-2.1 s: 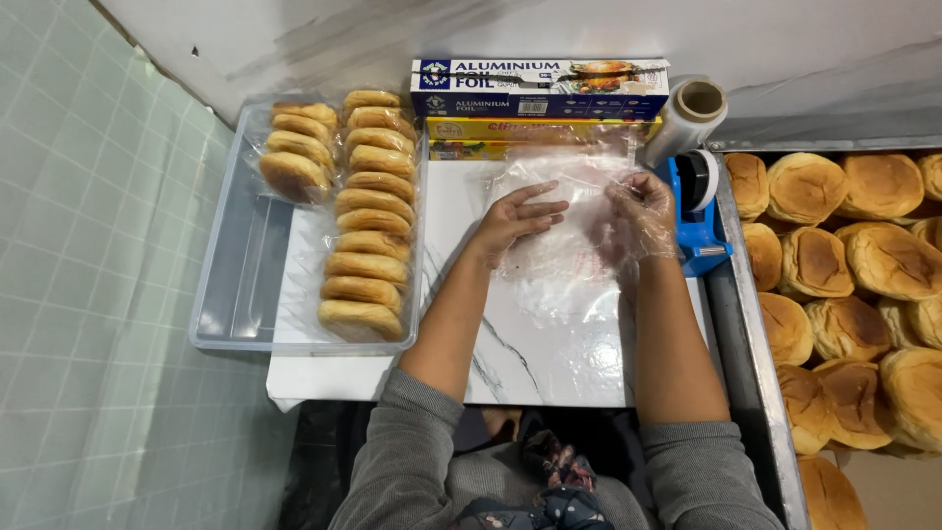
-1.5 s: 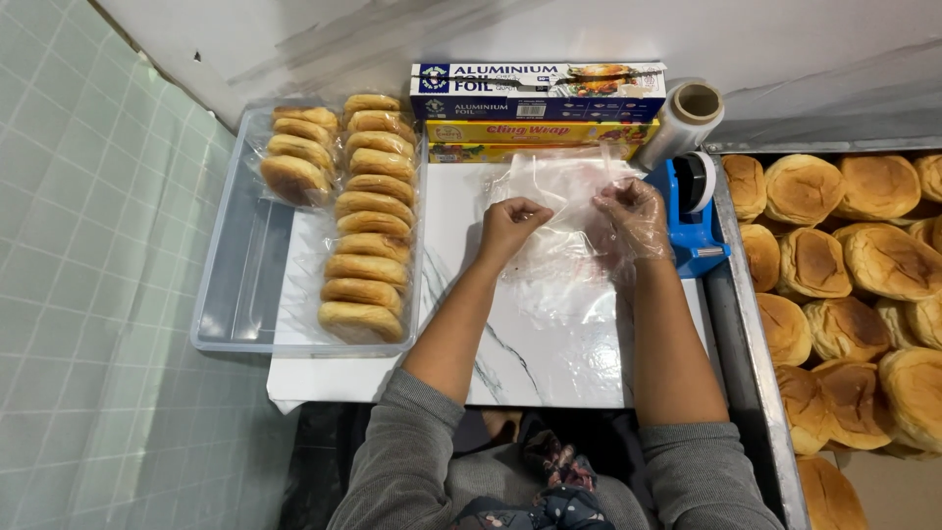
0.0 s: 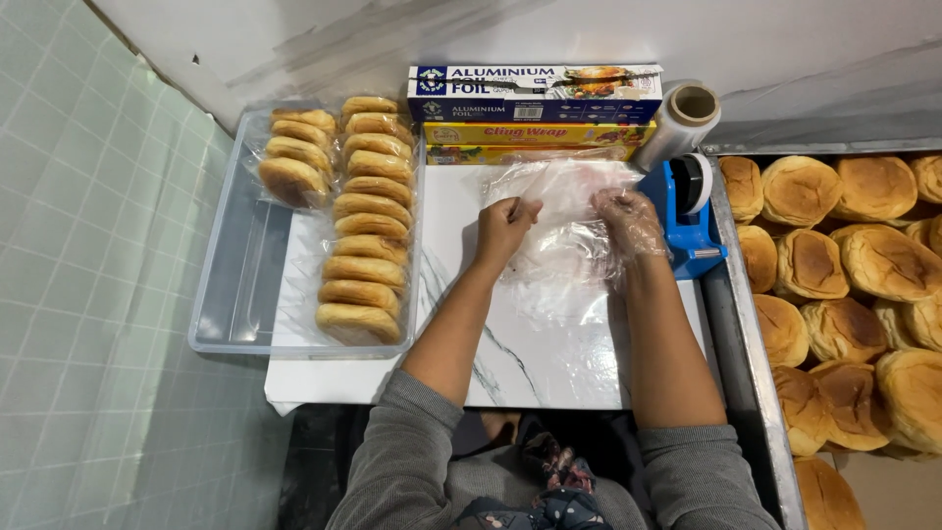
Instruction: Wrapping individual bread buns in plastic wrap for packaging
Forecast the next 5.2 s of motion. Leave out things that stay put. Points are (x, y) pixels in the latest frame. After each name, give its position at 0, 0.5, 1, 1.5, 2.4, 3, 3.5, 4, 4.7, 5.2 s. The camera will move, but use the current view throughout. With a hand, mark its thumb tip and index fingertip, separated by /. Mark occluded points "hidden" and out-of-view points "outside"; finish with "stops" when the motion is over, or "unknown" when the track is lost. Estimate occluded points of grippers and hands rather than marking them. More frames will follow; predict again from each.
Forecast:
clear plastic bag: (567, 215) (567, 216) (566, 216) (565, 215) (561, 220) (560, 213) (577, 192) (568, 215) (570, 215) (555, 208)
left hand: (541, 205)/(535, 217) (552, 222)/(546, 208) (548, 209)/(544, 223) (549, 219)/(543, 209) (550, 217)/(540, 205) (536, 208)/(521, 196) (542, 207)/(546, 183) (542, 208)/(522, 164) (520, 190)/(542, 183) (497, 184)/(516, 174)
right hand: (591, 199)/(596, 193) (594, 200)/(597, 191) (608, 185)/(614, 194) (584, 205)/(591, 197) (581, 208)/(574, 203) (623, 195)/(578, 190) (593, 212)/(575, 175) (598, 201)/(576, 161) (583, 210)/(553, 180) (918, 220)/outside

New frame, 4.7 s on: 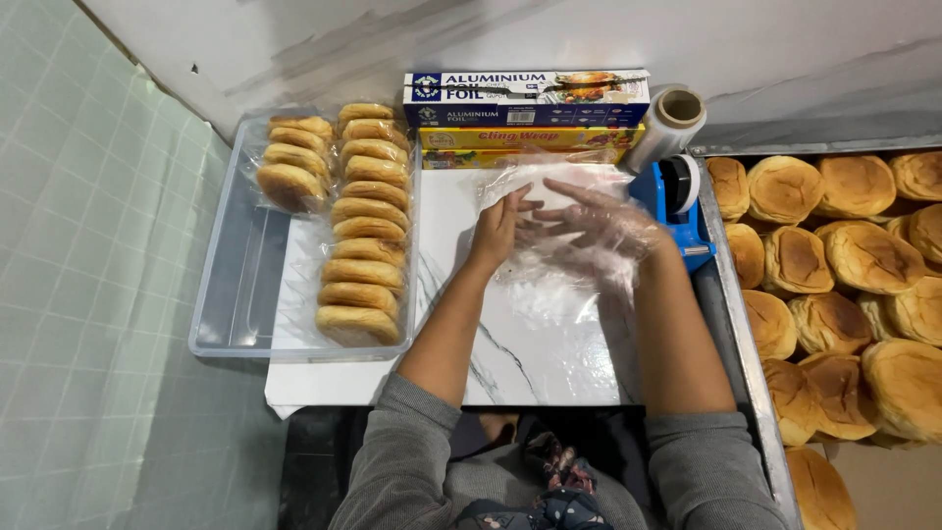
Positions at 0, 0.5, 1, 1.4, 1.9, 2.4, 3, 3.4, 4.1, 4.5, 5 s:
round golden bread bun: (870, 258) (870, 258) (822, 223) (769, 185) (584, 220) (546, 207) (545, 200) (521, 185) (499, 176) (546, 202) (547, 224)
clear plastic bag: (562, 215) (548, 209) (544, 206) (543, 211) (542, 219) (549, 213) (555, 205) (541, 191) (522, 165) (554, 192) (548, 216)
left hand: (513, 192)/(534, 185) (491, 187)/(509, 177) (489, 184)/(504, 174) (486, 187)/(501, 179) (502, 190)/(521, 188) (539, 217)/(530, 202) (543, 235)/(531, 198) (527, 207)/(515, 187) (513, 194)/(500, 182) (518, 195)/(514, 177) (513, 187)/(520, 186)
right hand: (575, 209)/(546, 182) (896, 215)/(935, 227) unknown

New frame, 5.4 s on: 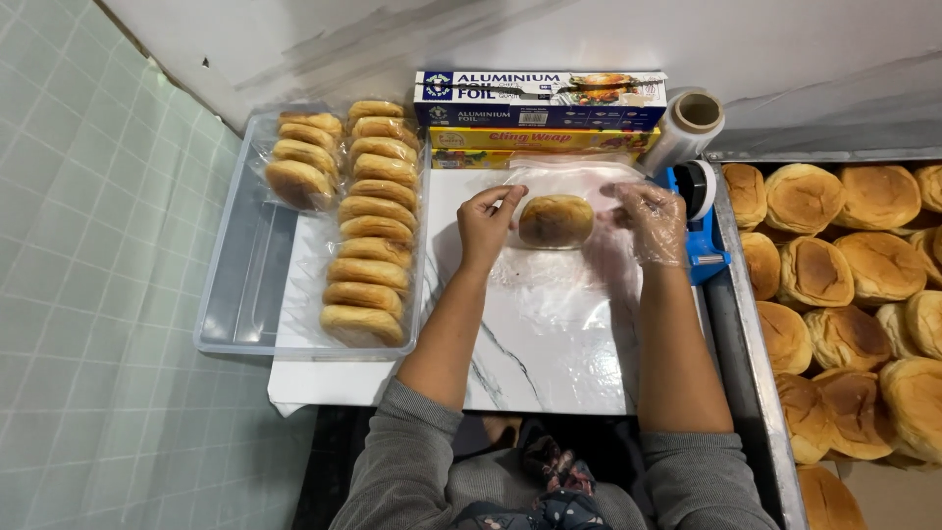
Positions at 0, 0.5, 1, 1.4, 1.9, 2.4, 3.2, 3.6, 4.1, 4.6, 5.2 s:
round golden bread bun: (556, 221) (554, 204) (547, 206) (543, 207) (545, 217) (517, 202) (296, 180) (290, 198) stops
clear plastic bag: (558, 215) (558, 199) (549, 200) (545, 204) (545, 212) (517, 196) (299, 180) (292, 200) stops
left hand: (521, 187)/(525, 191) (511, 191)/(515, 208) (512, 203)/(515, 217) (517, 198)/(520, 215) (552, 220)/(541, 196) (507, 183)/(506, 175) (302, 209)/(288, 171) (290, 219)/(298, 210) (324, 232)/(262, 160) (273, 231)/(271, 161) (581, 246)/(592, 221)
right hand: (615, 184)/(617, 190) (606, 187)/(611, 211) (571, 211)/(564, 189) (553, 227)/(553, 200) (552, 218)/(555, 211) (564, 228)/(567, 230) (579, 211)/(578, 205) (577, 210)/(577, 205) (579, 209)/(578, 204) (614, 186)/(614, 174) (643, 180)/(629, 171)

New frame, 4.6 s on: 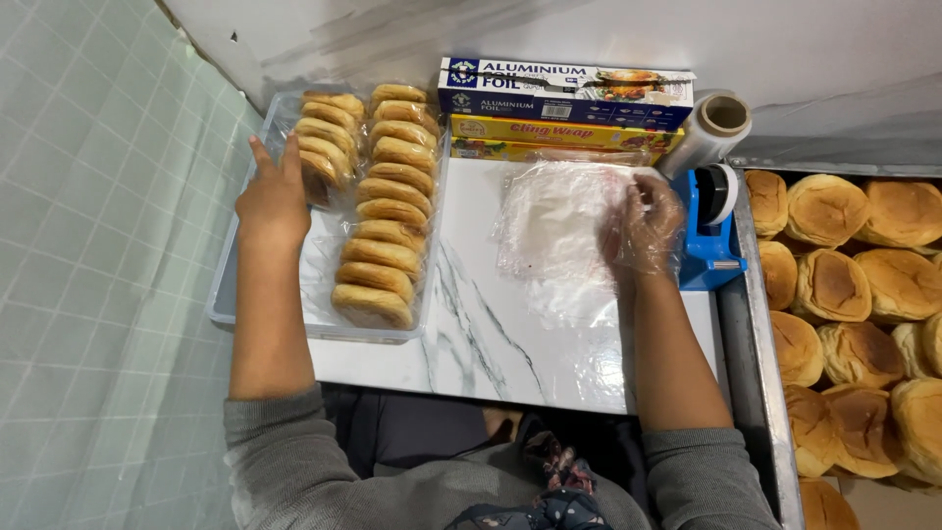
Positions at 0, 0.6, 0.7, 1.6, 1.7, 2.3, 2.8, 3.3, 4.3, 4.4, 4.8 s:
left hand: (289, 209)/(291, 139) (593, 245)/(606, 221) (613, 262)/(608, 218) (565, 208)/(591, 191) (569, 211)/(592, 194) (561, 205)/(585, 188) (559, 202)/(572, 179) (564, 202)/(573, 199) (559, 205)/(547, 179) (560, 204)/(549, 181) (560, 203)/(556, 199)
right hand: (632, 186)/(633, 174) (662, 182)/(648, 172) (660, 179)/(647, 171) (646, 177)/(634, 185) (641, 177)/(627, 190) (617, 191)/(615, 197) (621, 191)/(617, 196) (617, 194)/(614, 197) (614, 190)/(610, 196) stops

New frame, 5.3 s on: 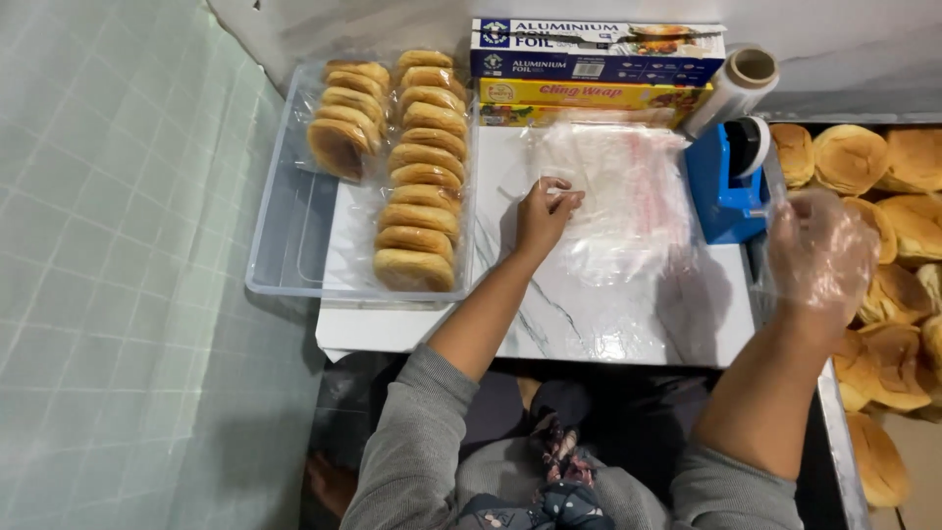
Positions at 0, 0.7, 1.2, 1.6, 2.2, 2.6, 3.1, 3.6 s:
left hand: (571, 197)/(567, 193) (567, 205)/(563, 203) (568, 205)/(565, 202) (580, 210)/(575, 200) (581, 198)/(581, 194) (589, 202)/(592, 179) (592, 203)/(592, 201) (577, 189)/(575, 189)
right hand: (776, 208)/(787, 211) (778, 298)/(800, 311) (781, 291)/(804, 307) (778, 290)/(799, 311) (698, 236)/(724, 250) (577, 194)/(587, 170) (584, 185)/(593, 169) (572, 195)/(563, 192)

